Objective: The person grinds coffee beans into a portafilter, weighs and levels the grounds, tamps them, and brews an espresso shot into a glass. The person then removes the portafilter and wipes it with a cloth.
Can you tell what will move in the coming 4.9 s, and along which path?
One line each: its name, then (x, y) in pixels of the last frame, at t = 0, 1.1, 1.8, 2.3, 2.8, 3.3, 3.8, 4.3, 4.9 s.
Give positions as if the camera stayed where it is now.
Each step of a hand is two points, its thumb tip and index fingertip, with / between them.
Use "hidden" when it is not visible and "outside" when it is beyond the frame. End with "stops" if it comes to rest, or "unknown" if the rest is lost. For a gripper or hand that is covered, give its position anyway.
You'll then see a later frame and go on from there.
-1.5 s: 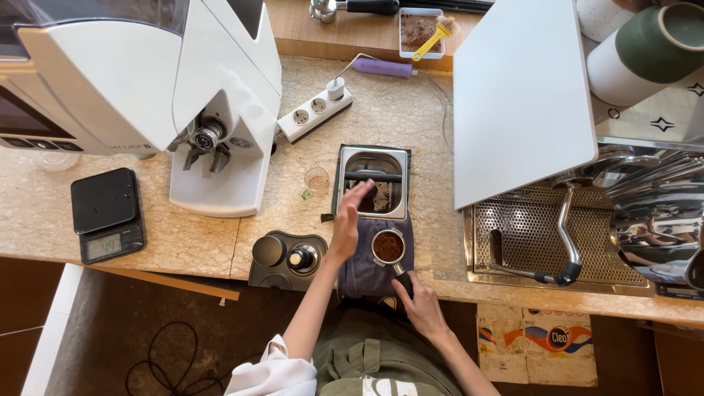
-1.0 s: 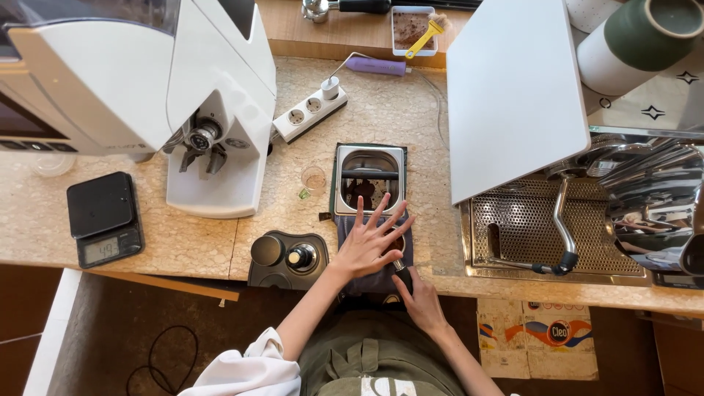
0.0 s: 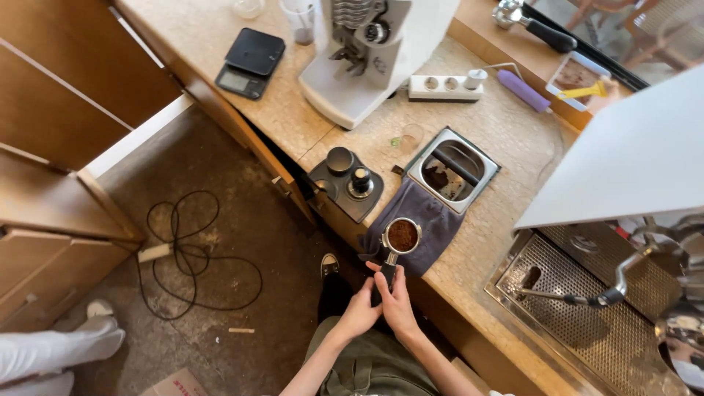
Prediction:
portafilter with black handle: (394, 254) (315, 203) stops
round black coffee distributor: (340, 161) (336, 158) (317, 181) (315, 182) (317, 183) (311, 183) (316, 181) (312, 182) (320, 181)
left hand: (390, 299)/(385, 280) (299, 228)/(304, 218) (305, 225)/(301, 231) stops
right hand: (378, 273)/(375, 263) (347, 174)/(328, 152) (333, 195)/(306, 174) (311, 202)/(313, 169) (336, 195)/(308, 181) (317, 204)/(299, 170) (317, 200)/(312, 171) (312, 206)/(307, 171) (311, 190)/(329, 170)

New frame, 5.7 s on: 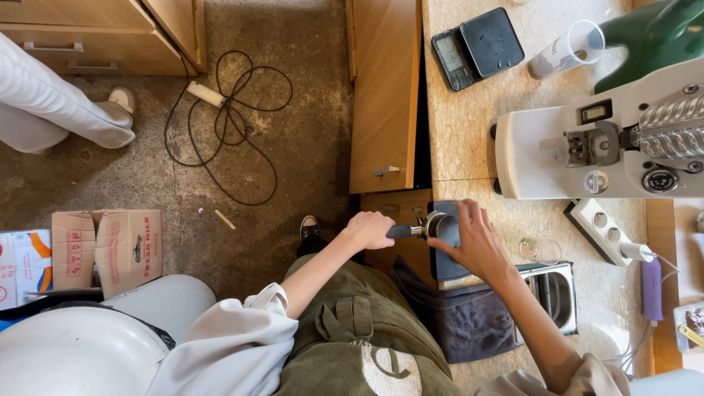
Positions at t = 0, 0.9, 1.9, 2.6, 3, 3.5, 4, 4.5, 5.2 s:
round black coffee distributor: (444, 229) (471, 210) stops
steel tamper with black handle: hidden (474, 252) (440, 226) (442, 229) (442, 229) (440, 226) (443, 231) (443, 237) (440, 228)
left hand: (390, 241)/(382, 240) (388, 239)/(382, 238) (391, 238)/(383, 237) (388, 238)/(380, 237) (388, 241)/(382, 238) (387, 239)/(383, 232) (390, 242)/(390, 229) (381, 231)/(385, 235) (389, 236)/(392, 224)
right hand: (425, 244)/(456, 209) (460, 229)/(474, 197) (443, 235)/(456, 227) (452, 255)/(457, 228) (457, 260)/(457, 224) (443, 238)/(460, 235) (441, 241)/(457, 243) (438, 239)/(453, 242) (443, 235)/(459, 235)

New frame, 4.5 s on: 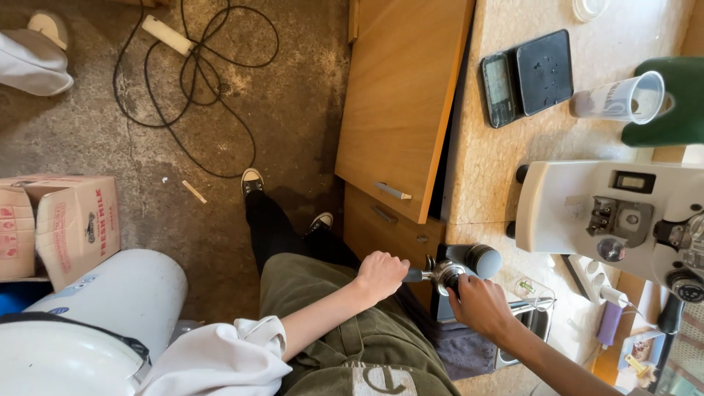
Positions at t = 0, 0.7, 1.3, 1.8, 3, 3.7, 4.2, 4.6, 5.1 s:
portafilter with black handle: (428, 275) (425, 268) (428, 280) outside outside outside outside outside outside
steel tamper with black handle: (451, 278) (453, 277) (485, 301) stops
left hand: (390, 269)/(394, 274) (398, 278)/(401, 262) (405, 294)/(404, 277) outside outside outside outside outside outside
right hand: (449, 289)/(463, 291) (462, 298)/(477, 297) (481, 320)/(520, 302) outside outside outside outside outside outside

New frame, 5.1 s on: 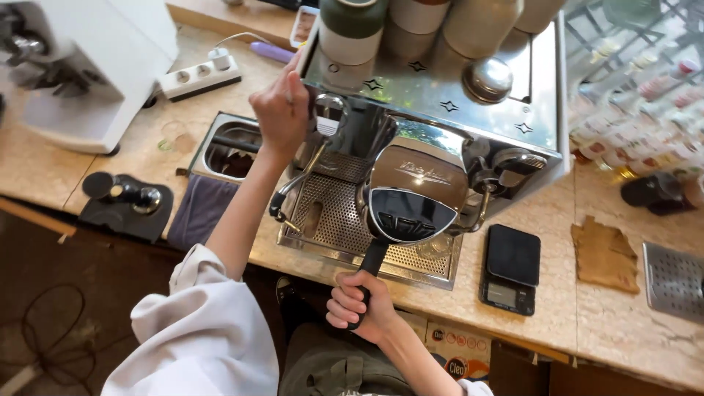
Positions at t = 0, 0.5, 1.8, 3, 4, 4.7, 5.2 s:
clear shot glass: (437, 245) (437, 245) (443, 246) (527, 340) (414, 302) (413, 254) (411, 253)
clear shot glass: hidden hidden hidden (453, 236) (313, 344) (358, 225) (361, 229)
left hand: (294, 75)/(303, 53) (295, 75)/(302, 53) (264, 290)/(291, 307) (463, 250)/(440, 217) (314, 364)/(327, 337) (369, 240)/(364, 206) (366, 243)/(362, 210)
right hand: (343, 284)/(364, 298) (364, 272)/(377, 295) (422, 242)/(458, 236) (536, 337)/(513, 323) (411, 317)/(420, 284) (398, 255)/(414, 238) (392, 251)/(407, 234)

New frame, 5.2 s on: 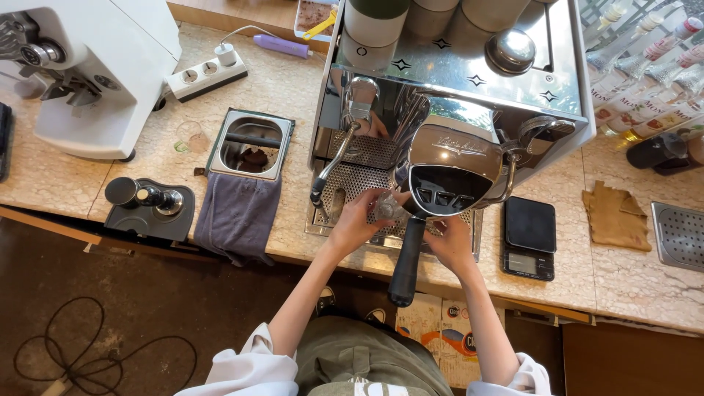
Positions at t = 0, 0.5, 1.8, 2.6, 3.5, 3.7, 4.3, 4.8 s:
left hand: (392, 222)/(385, 191) (387, 231)/(378, 184) (432, 223)/(381, 165) (295, 110)/(288, 89) (346, 71)/(329, 32) (349, 75)/(330, 33) (352, 84)/(332, 33) (353, 86)/(332, 33)
right hand: (416, 229)/(428, 211) (416, 235)/(434, 214) (387, 252)/(396, 248) (392, 251)/(403, 244) (398, 253)/(428, 225) (397, 254)/(425, 227) (398, 253)/(429, 225) (397, 253)/(434, 222)

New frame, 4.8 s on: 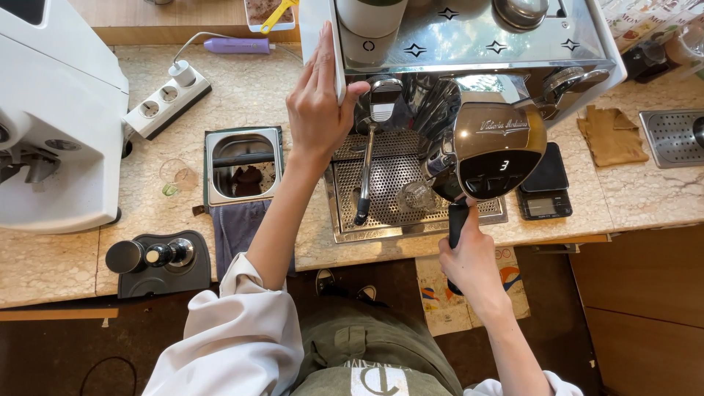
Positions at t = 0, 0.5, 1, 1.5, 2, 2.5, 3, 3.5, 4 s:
right hand: (446, 242)/(471, 200) (446, 241)/(468, 197) (445, 242)/(468, 203) (446, 241)/(459, 221) (447, 243)/(457, 220) (444, 244)/(462, 201) (444, 243)/(462, 204) (444, 244)/(461, 201) (445, 242)/(466, 199)

